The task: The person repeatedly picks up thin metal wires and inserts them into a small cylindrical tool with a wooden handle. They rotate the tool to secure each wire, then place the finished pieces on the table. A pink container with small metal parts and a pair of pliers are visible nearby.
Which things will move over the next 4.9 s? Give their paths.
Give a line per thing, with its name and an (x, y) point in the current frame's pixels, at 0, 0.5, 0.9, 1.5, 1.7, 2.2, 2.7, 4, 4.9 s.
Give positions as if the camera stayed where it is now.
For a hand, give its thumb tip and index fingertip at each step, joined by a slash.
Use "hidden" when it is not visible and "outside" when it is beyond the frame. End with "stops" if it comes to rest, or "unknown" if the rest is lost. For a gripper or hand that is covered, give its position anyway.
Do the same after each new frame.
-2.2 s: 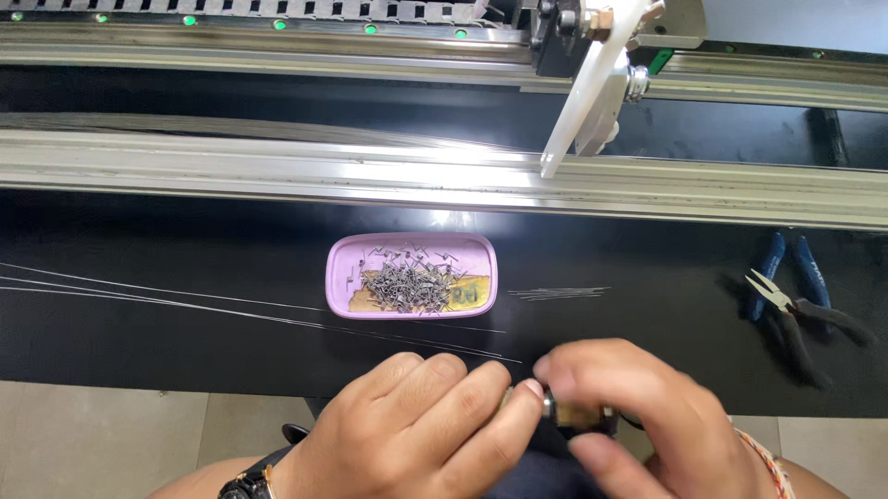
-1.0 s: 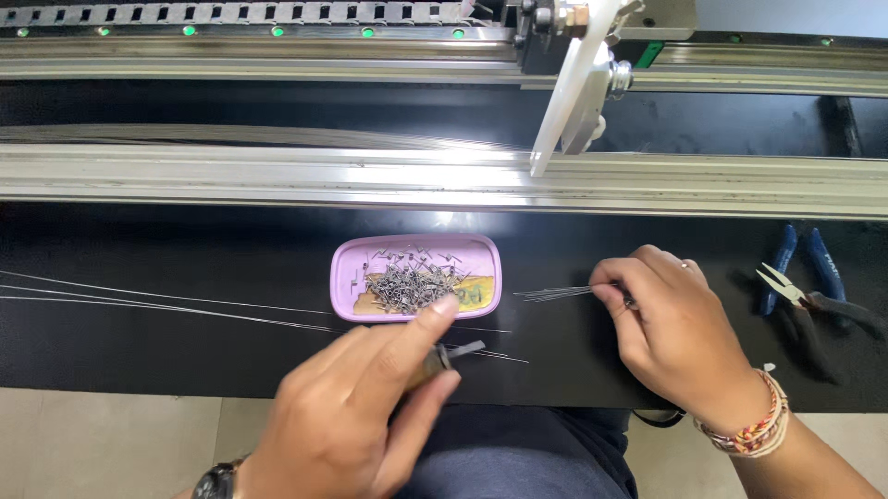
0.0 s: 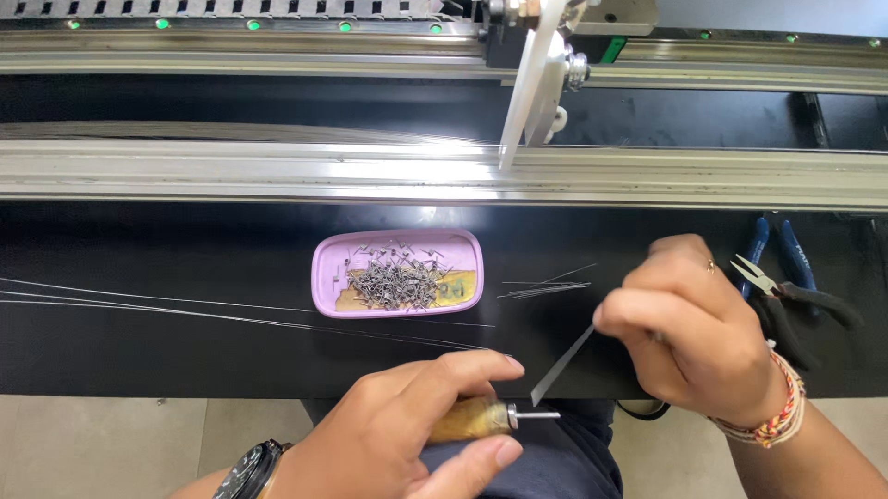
wooden-handled tool with a thin metal pin: (475, 417) (520, 480) (535, 475) (511, 457) (498, 454) (484, 434) (486, 417) (500, 408) (410, 376)
short cylindrical wooden winding tool: (626, 331) (638, 363) (651, 397) (601, 454) (565, 442) (560, 436) (558, 422) (555, 407) (604, 297)
short thin metal wire: (563, 363) (564, 414) (549, 405) (527, 388) (523, 390) (505, 400) hidden (518, 403) hidden
left hand: (504, 445)/(509, 363) (542, 486)/(544, 450) (539, 480)/(536, 447) (521, 468)/(515, 424) (515, 471)/(509, 426) (505, 430)/(515, 419) (501, 417)/(505, 404) (494, 415)/(496, 400) (428, 374)/(428, 311)
right hand: (611, 300)/(601, 303) (612, 343)/(585, 364) (615, 393)/(603, 378) (593, 463)/(578, 405) (564, 487)/(569, 472) (607, 457)/(567, 451) (604, 418)/(550, 428) (581, 413)/(542, 385) (578, 291)/(576, 298)

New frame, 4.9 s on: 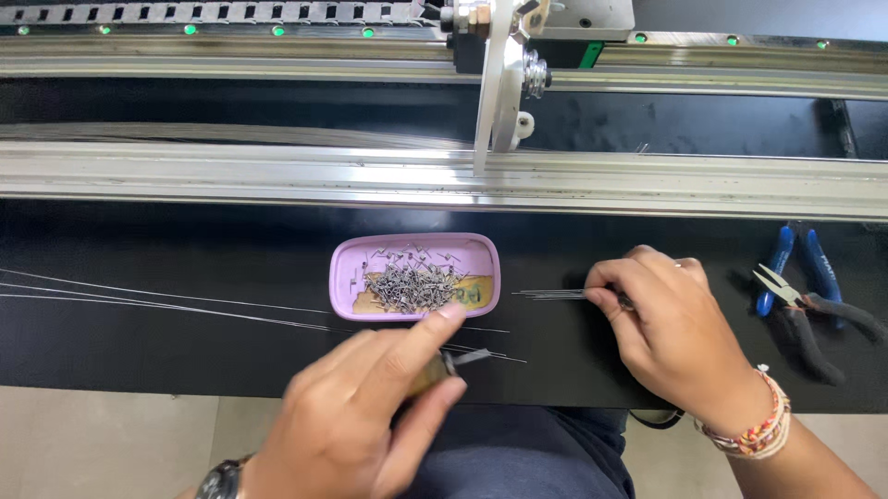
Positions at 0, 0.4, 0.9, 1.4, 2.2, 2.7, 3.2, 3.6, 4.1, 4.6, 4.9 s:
wooden-handled tool with a thin metal pin: (430, 370) (487, 439) (536, 489) (537, 462) (503, 446) (497, 418) (496, 406) (497, 404) (500, 399) (495, 388) (396, 339)
short cylindrical wooden winding tool: (624, 299) (626, 331) (628, 387) (632, 466) (570, 444) (572, 441) (563, 418) (570, 413) (560, 406) (592, 379) (633, 313)
short thin metal wire: hidden (577, 404) (578, 428) (550, 388) (533, 386) (514, 403) hidden hidden hidden (513, 379) hidden
left hand: (447, 369)/(449, 306) (516, 465)/(527, 382) outside/(562, 468) (544, 469)/(538, 430) (518, 459)/(514, 417) (503, 427)/(519, 414) (510, 409)/(515, 396) (506, 406)/(518, 394) (510, 401)/(520, 393) (501, 402)/(487, 373) (413, 358)/(456, 326)
right hand: (598, 293)/(595, 299) (627, 331)/(607, 342) (623, 369)/(596, 384) (623, 471)/(609, 417) (583, 439)/(583, 387) (586, 487)/(571, 447) (574, 458)/(561, 411) (608, 457)/(550, 386) (594, 455)/(555, 378) (596, 404)/(569, 350) (593, 320)/(589, 295)

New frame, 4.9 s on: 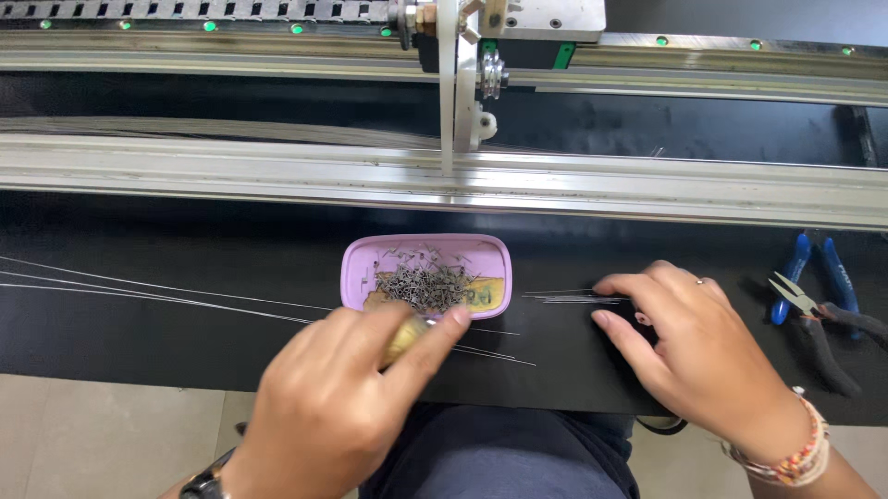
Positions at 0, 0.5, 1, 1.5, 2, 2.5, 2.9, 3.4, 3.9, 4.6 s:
wooden-handled tool with a thin metal pin: (405, 337) (455, 380) (481, 414) (534, 465) (546, 461) (524, 446) (512, 428) (506, 407) (511, 399) (509, 394)
short cylindrical wooden winding tool: (644, 317) (634, 306) (635, 339) (636, 381) (637, 434) (593, 442) (588, 438) (576, 421) (579, 408) (566, 405)
short thin metal wire: hidden hidden (581, 327) (582, 432) (558, 391) (550, 383) (533, 383) (530, 374) (531, 374) (504, 351)
left hand: (422, 357)/(466, 325) (474, 388)/(479, 322) (513, 434)/(518, 359) (563, 495)/(576, 427) (562, 472)/(556, 433) (545, 464)/(538, 418) (535, 435)/(532, 423) (519, 416)/(511, 409) (527, 410)/(531, 394) (517, 397)/(524, 388)
right hand: (602, 324)/(599, 298) (604, 295)/(599, 285) (634, 296)/(620, 301) (628, 360)/(602, 382) (622, 446)/(655, 453) outside/(608, 455) (638, 467)/(590, 425) (601, 439)/(564, 406) (607, 422)/(570, 383) (584, 452)/(565, 393)

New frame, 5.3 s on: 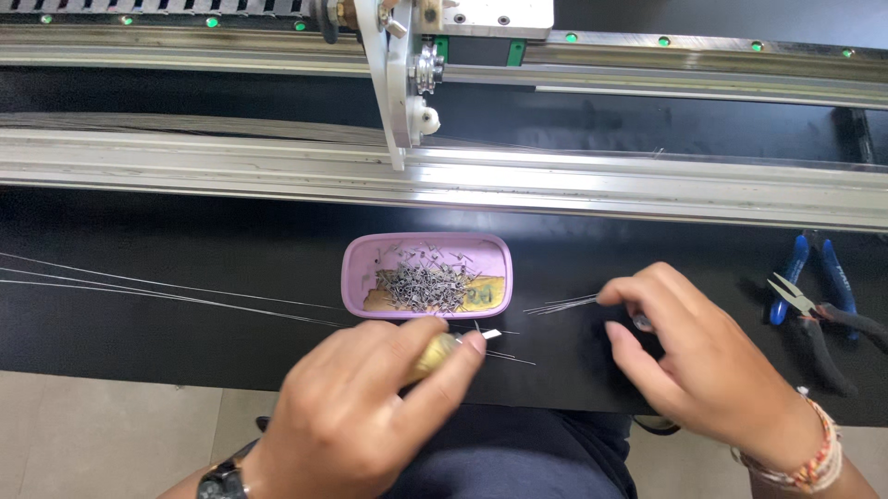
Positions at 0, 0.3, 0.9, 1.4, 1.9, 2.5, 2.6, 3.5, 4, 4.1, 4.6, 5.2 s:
wooden-handled tool with a thin metal pin: (436, 353) (382, 331) (479, 397) (523, 454) (561, 487) (546, 460) (538, 457) (518, 412) (520, 404) (520, 405) (522, 406) (513, 394)
short cylindrical wooden winding tool: (642, 320) (628, 313) hidden hidden hidden (629, 466) (588, 453) (573, 423) (586, 415) (590, 416) (591, 418) (597, 393)
short thin metal wire: hidden hidden hidden (592, 433) (589, 414) (564, 392) (564, 391) (552, 451) (553, 387) (551, 387) (541, 386) (529, 386)
left hand: (460, 365)/(472, 356) (385, 326)/(451, 285) (505, 412)/(513, 343) (552, 491)/(568, 406) outside/(579, 471) (560, 473)/(551, 432) (557, 472)/(550, 428) (527, 421)/(523, 413) (536, 415)/(533, 398) (543, 407)/(546, 393) (539, 410)/(544, 393) (521, 403)/(505, 382)
right hand: (620, 333)/(610, 310) (602, 310)/(599, 307) (614, 300)/(610, 300) (648, 358)/(625, 375) (635, 401)/(608, 411) (641, 477)/(616, 415) (610, 489)/(605, 430) (610, 462)/(570, 433) (619, 455)/(582, 431) (623, 421)/(573, 384) (638, 423)/(578, 413) (603, 420)/(575, 360)

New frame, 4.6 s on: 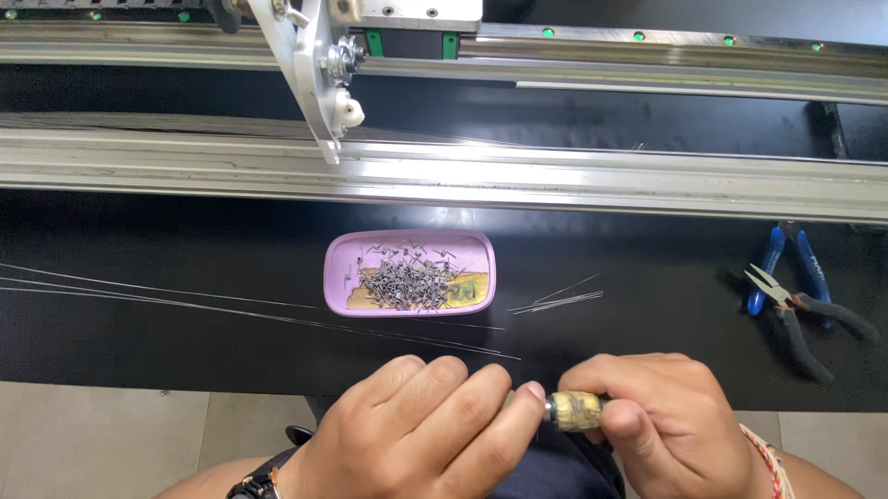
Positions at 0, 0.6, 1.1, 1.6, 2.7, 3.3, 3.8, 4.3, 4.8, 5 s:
wooden-handled tool with a thin metal pin: (508, 401) (499, 389) (365, 321) (463, 409) (524, 452) (511, 448) (498, 414) (498, 403) (500, 401) (507, 405)
short cylindrical wooden winding tool: (576, 410) (582, 385) (616, 295) hidden (610, 453) (571, 441) (561, 435) (565, 414) (557, 409) (576, 415)
short thin metal wire: hidden hidden hidden (558, 323) (534, 383) (537, 383) (515, 397) (523, 441) (531, 437) (531, 426)
left hand: (525, 404)/(530, 388) (507, 399)/(491, 378) (362, 317)/(426, 280) (491, 420)/(494, 352) (534, 463)/(524, 426) (529, 461)/(519, 418) (500, 426)/(515, 407) (508, 405)/(512, 397) (504, 402)/(511, 393) (525, 403)/(529, 393)
right hand: (622, 413)/(563, 406) (588, 412)/(560, 354) (585, 302)/(580, 282) (612, 291)/(600, 298) (615, 447)/(611, 432) (569, 465)/(575, 399) (590, 490)/(571, 457) (573, 451)/(560, 438) (591, 453)/(571, 439) (615, 425)/(560, 401)

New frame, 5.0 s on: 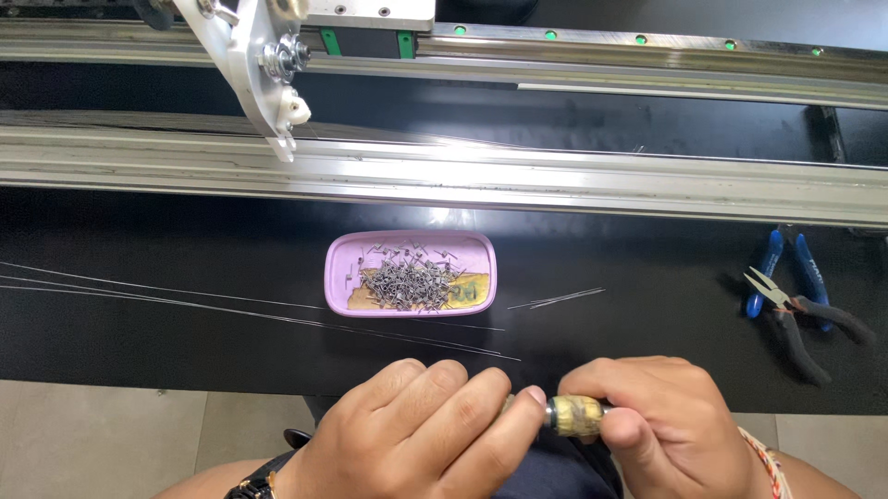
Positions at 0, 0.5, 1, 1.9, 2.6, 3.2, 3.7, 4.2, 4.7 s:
wooden-handled tool with a thin metal pin: (508, 405) (517, 402) (375, 326) (462, 396) (526, 469) (533, 472) (521, 454) (498, 453) (500, 423)
short cylindrical wooden winding tool: (577, 416) (572, 406) (625, 297) hidden hidden (627, 432) (617, 464) (570, 449) (555, 434)
short thin metal wire: (532, 426) (532, 396) hidden hidden hidden hidden hidden hidden hidden
short thin metal wire: hidden hidden hidden (565, 302) (570, 403) (548, 392) (530, 385) (532, 391) (509, 399)
left hand: (526, 403)/(530, 393) (519, 405)/(511, 398) (390, 329)/(434, 303) (495, 410)/(497, 338) (549, 478)/(553, 449) (545, 475)/(541, 439) (533, 466)/(529, 426) (523, 462)/(517, 424) (512, 431)/(523, 421)
right hand: (616, 425)/(561, 402) (604, 434)/(565, 383) (596, 311)/(587, 281) (613, 292)/(595, 298) (613, 410)/(587, 404) (620, 450)/(670, 449) (634, 491)/(608, 422) (581, 470)/(588, 399) (595, 488)/(554, 396)

